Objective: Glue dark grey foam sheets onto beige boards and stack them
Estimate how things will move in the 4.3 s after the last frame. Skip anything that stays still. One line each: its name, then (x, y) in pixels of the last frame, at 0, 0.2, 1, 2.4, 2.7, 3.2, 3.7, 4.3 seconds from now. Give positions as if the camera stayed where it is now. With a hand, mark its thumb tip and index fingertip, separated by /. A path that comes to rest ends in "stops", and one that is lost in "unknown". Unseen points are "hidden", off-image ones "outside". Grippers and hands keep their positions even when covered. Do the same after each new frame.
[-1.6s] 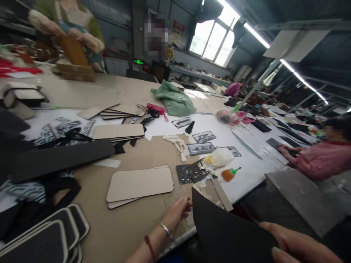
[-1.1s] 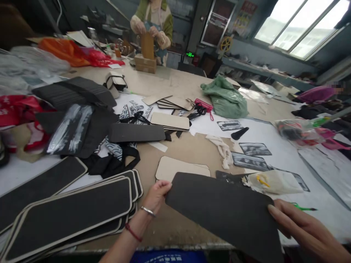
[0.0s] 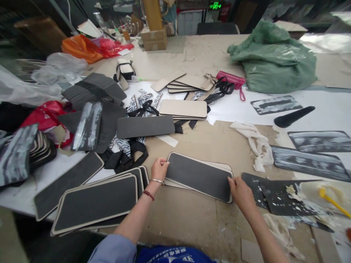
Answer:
left hand: (168, 163)/(166, 162) (168, 163)/(166, 162) (169, 163)/(167, 163) (169, 165)/(167, 163) (169, 165)/(167, 164) (169, 165)/(167, 164) (169, 165)/(167, 164) (202, 178)/(200, 164)

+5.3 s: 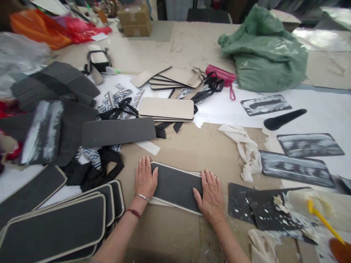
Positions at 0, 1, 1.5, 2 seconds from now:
dark grey foam sheet: (177, 187) (152, 204) (123, 224) (82, 240)
beige board: (177, 188) (150, 206) (117, 229) (79, 246)

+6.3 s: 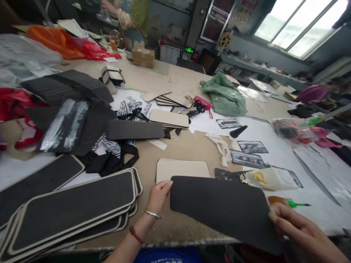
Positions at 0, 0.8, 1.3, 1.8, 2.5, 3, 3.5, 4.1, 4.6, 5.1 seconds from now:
dark grey foam sheet: (222, 208) (186, 173) (185, 172) (186, 173) (185, 174) (184, 173) (184, 173) (184, 173) (188, 173) (188, 173)
left hand: (174, 182)/(174, 184) (162, 164)/(160, 163) (161, 164)/(158, 162) (160, 164)/(158, 162) (160, 166)/(158, 162) (160, 166)/(157, 163) (160, 166)/(157, 164) (159, 166)/(158, 164) (188, 176)/(187, 166) (195, 176)/(190, 165)
right hand: (258, 204)/(262, 215) (210, 173)/(211, 175) (209, 172)/(210, 174) (207, 172)/(209, 176) stops

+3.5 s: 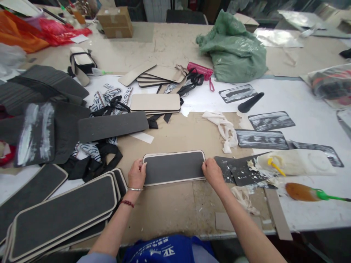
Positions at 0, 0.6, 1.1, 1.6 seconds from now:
left hand: (145, 164)/(143, 161) (145, 164)/(143, 161) (175, 174)/(173, 162) (185, 172)/(180, 159)

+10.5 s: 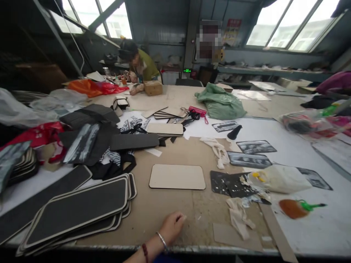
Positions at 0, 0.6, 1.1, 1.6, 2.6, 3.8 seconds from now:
dark grey foam sheet: hidden hidden (174, 187) (177, 175) stops
left hand: (188, 215)/(185, 224) (154, 182)/(163, 188) (147, 179)/(149, 184) (157, 162)/(157, 168) (154, 177)/(156, 173) (156, 176)/(155, 172)

